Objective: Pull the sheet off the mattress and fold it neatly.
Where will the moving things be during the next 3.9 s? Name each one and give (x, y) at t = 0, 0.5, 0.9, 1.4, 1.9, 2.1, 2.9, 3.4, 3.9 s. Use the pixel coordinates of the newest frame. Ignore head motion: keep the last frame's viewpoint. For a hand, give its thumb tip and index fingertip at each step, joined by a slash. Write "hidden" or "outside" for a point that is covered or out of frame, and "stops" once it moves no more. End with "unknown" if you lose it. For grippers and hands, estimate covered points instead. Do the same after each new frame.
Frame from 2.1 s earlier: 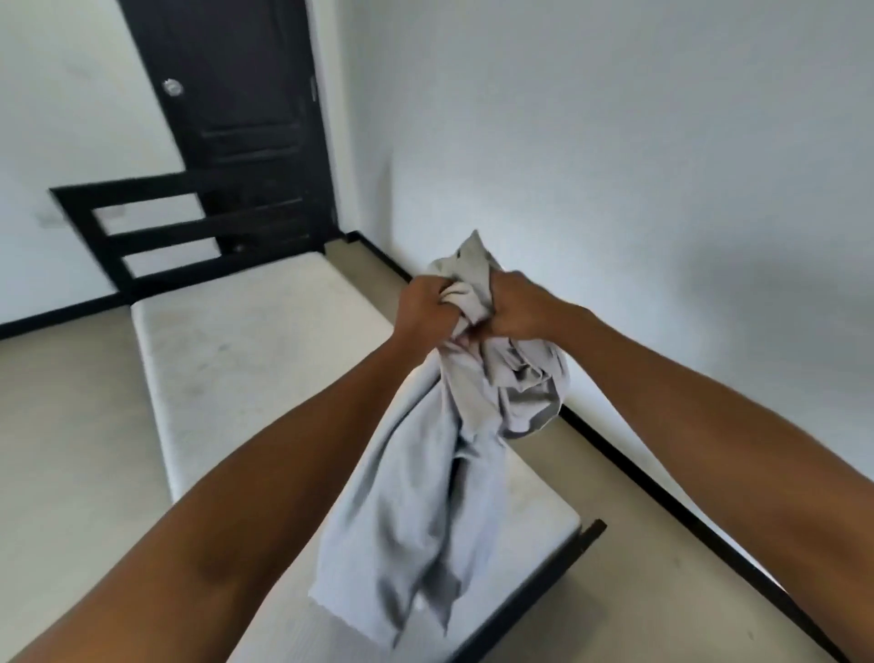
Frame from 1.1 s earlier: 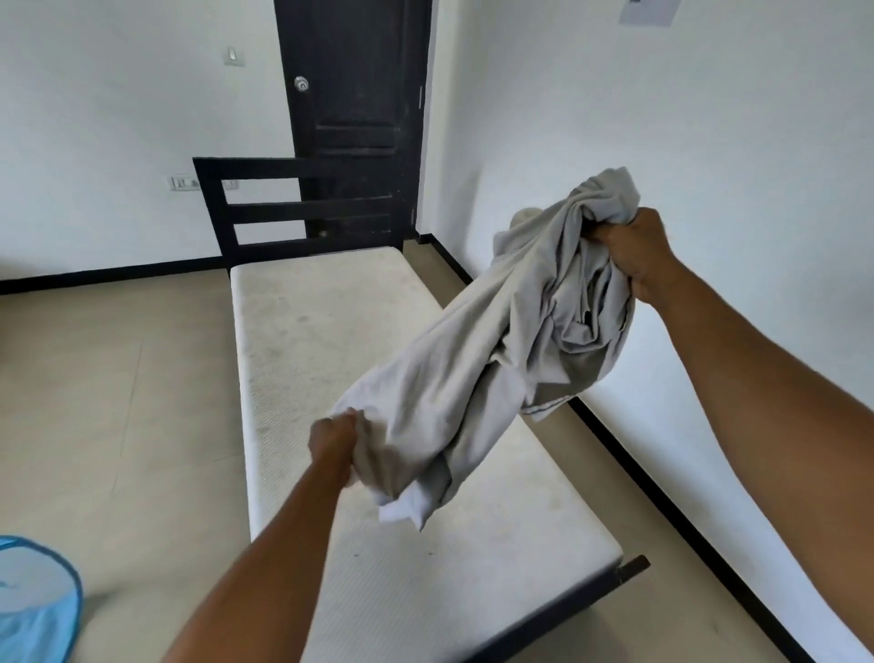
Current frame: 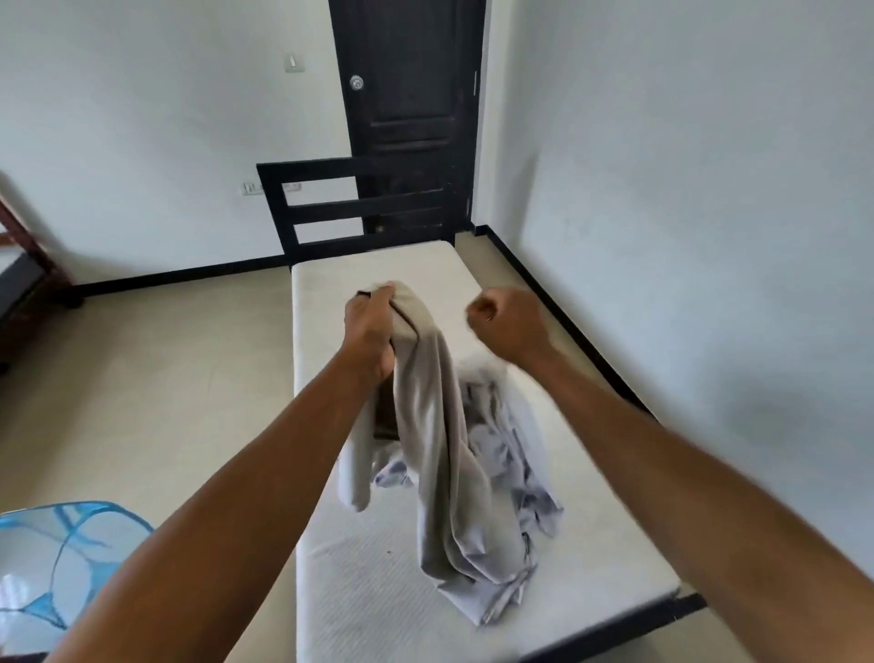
light grey bed sheet: (457, 458) (415, 475) (426, 472) (453, 441) (451, 420) (476, 411) (513, 433) (504, 463) (494, 495)
left hand: (391, 286)/(393, 291) (365, 328)/(375, 345) (381, 390)/(379, 408) (302, 344)/(315, 325) (425, 338)/(433, 343) (403, 257)/(414, 272) (487, 364)/(476, 366) (435, 458)/(432, 465) (429, 553)/(406, 555)
right hand: (470, 317)/(475, 319) (448, 338)/(435, 339) (428, 341)/(434, 328) (672, 439)/(672, 427) (512, 294)/(510, 282) (609, 348)/(604, 343) (590, 361)/(592, 365) (591, 428)/(589, 431) (586, 506)/(586, 508)

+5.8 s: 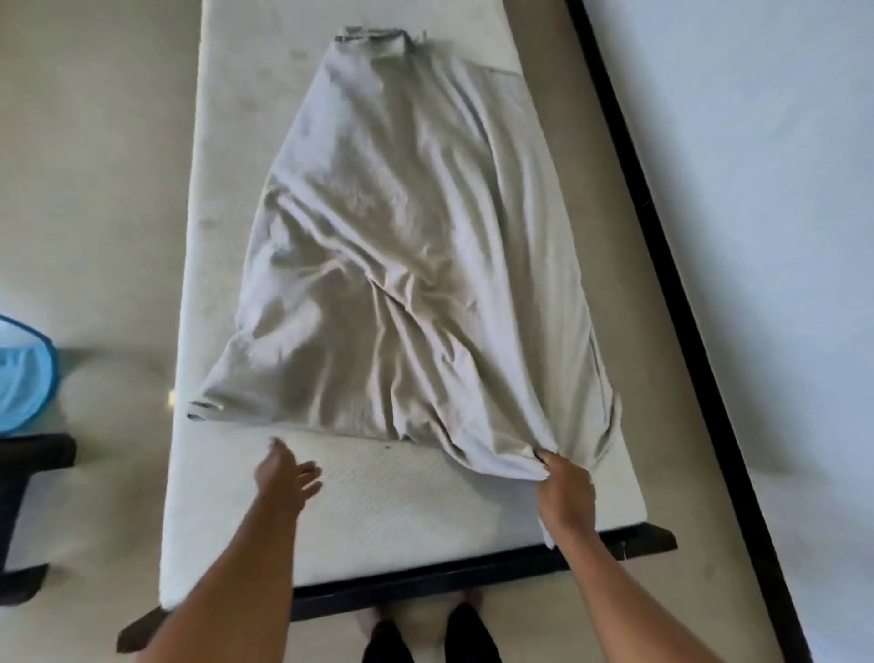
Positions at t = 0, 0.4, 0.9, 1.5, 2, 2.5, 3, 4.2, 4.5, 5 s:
light grey bed sheet: (417, 267) (412, 308) (410, 296) (409, 369) (424, 361) (432, 360) (442, 397) (476, 405) (565, 110) (663, 93)
left hand: (277, 439)/(293, 460) (363, 402)/(368, 411) (312, 402)/(334, 411) (316, 505)/(314, 501) (306, 447)/(325, 445) (308, 430)/(322, 431) (336, 432)/(329, 439) (288, 331)/(282, 348) unknown
right hand: (554, 473)/(541, 449) (508, 504)/(529, 463) (435, 404)/(434, 377) (423, 451)/(424, 430) (480, 374)/(469, 352) (528, 420)/(520, 408) (480, 360)/(489, 348) (474, 249)/(479, 247) outside outside

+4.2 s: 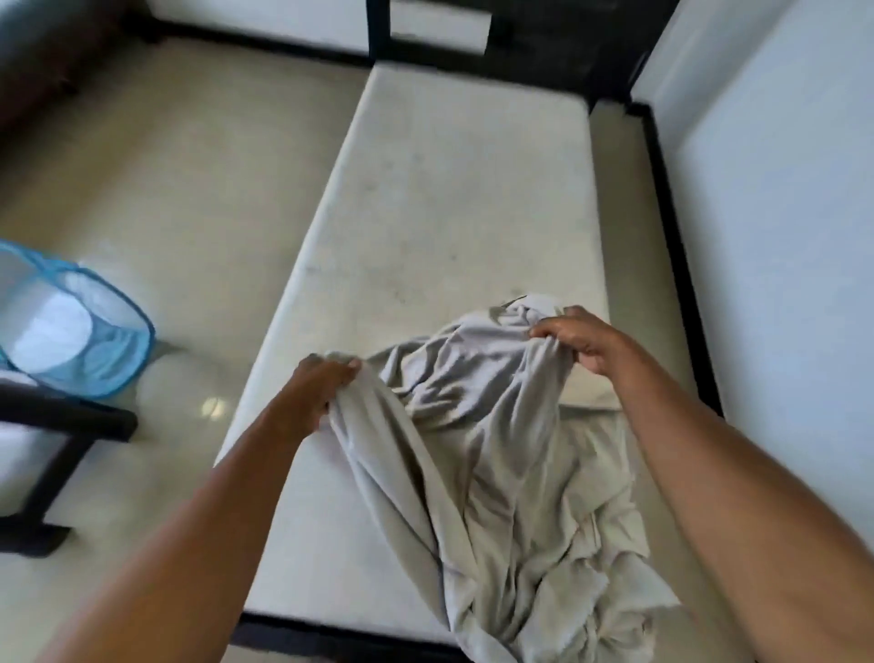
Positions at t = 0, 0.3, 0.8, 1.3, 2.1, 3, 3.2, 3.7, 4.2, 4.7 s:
light grey bed sheet: (498, 472) (607, 270) (666, 278) (538, 432) (524, 380) (509, 367) (532, 418) (569, 356) (579, 464) (553, 489)
left hand: (363, 365)/(350, 378) outside outside outside unknown
right hand: (526, 338)/(531, 337) outside outside outside outside outside outside outside (702, 165)/(725, 183) (586, 309)/(596, 225)

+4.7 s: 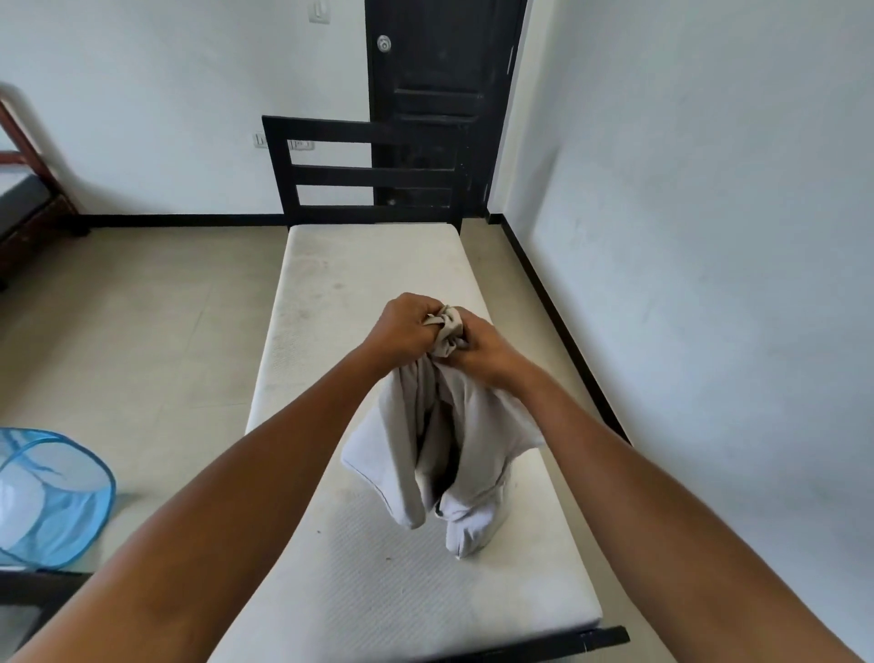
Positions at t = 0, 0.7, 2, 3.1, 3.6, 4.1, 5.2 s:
light grey bed sheet: (440, 431) (439, 393) (448, 405) (454, 342) (417, 354) (448, 363) (442, 379)
left hand: (445, 330)/(449, 333) (299, 457)/(309, 459) (366, 336)/(391, 334) (383, 169)/(427, 163) (364, 163)/(413, 166) (353, 188)/(393, 194) (371, 206)/(395, 216)
right hand: (431, 356)/(430, 325) (462, 292)/(460, 281) (476, 381)/(480, 379) (602, 209)/(619, 201) (535, 250)/(499, 244) (569, 190)/(573, 178) (545, 288)/(507, 256)

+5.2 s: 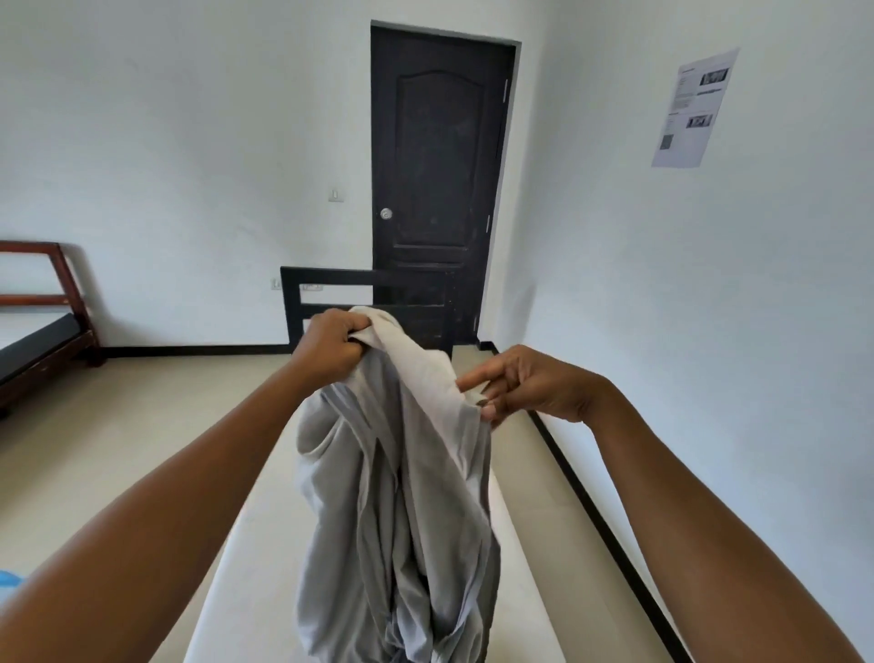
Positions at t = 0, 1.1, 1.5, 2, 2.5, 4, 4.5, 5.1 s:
light grey bed sheet: (403, 492) (423, 541) (430, 582) (407, 604) (386, 615) (435, 452) (460, 485) (498, 531)
left hand: (351, 345)/(369, 353) (370, 429)/(389, 430) (393, 464)/(389, 464) (348, 505)/(333, 512) (358, 491)/(351, 499) (453, 335)/(438, 351) (467, 450)/(444, 448) (531, 378)/(517, 376)
right hand: (484, 409)/(454, 383) (516, 390)/(505, 378) (474, 437)/(483, 422) (423, 490)/(419, 488) (392, 480)/(394, 472) (508, 289)/(496, 274) (570, 229)/(546, 214) (554, 268)/(539, 262)

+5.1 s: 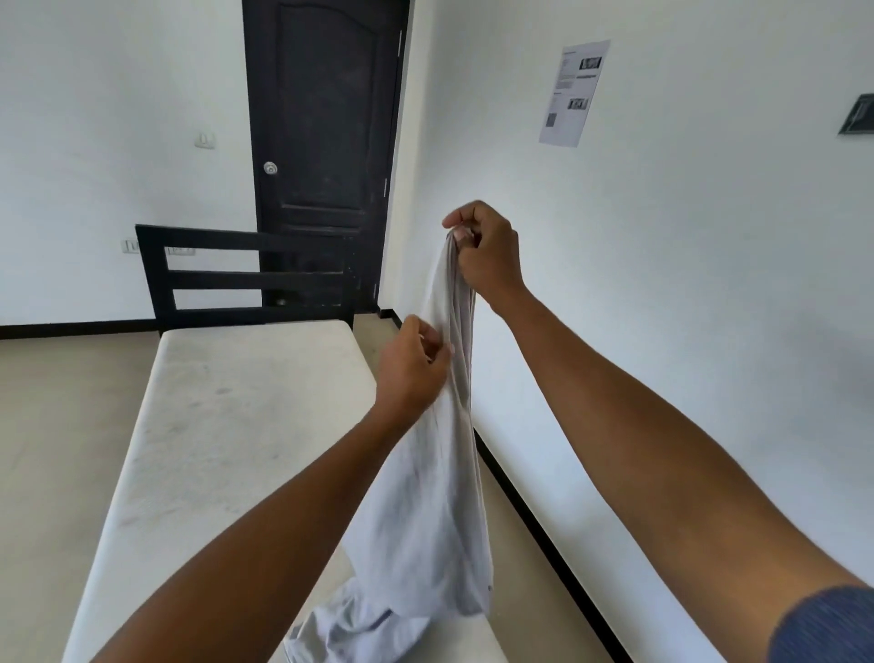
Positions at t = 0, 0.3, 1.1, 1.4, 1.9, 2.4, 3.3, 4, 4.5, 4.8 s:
light grey bed sheet: (423, 485) (418, 467) (417, 479) (410, 461) (425, 458) (401, 476) (401, 477) (401, 471) (396, 460) (404, 462)
left hand: (449, 340)/(435, 340) (384, 326)/(392, 325) (388, 472)/(387, 475) (401, 448)/(389, 455) (363, 479)/(364, 487) (335, 416)/(326, 366) (313, 415)/(308, 436) (387, 415)/(363, 413) (351, 427)/(333, 426) (309, 417)/(329, 411)
right hand: (468, 234)/(453, 227) (484, 230)/(469, 224) (471, 236)/(446, 233) (455, 244)/(432, 239) (505, 256)/(480, 244) (489, 283)/(468, 270) (421, 298)/(421, 305) (431, 272)/(453, 294) (434, 266)/(466, 285) (443, 292)/(465, 310)

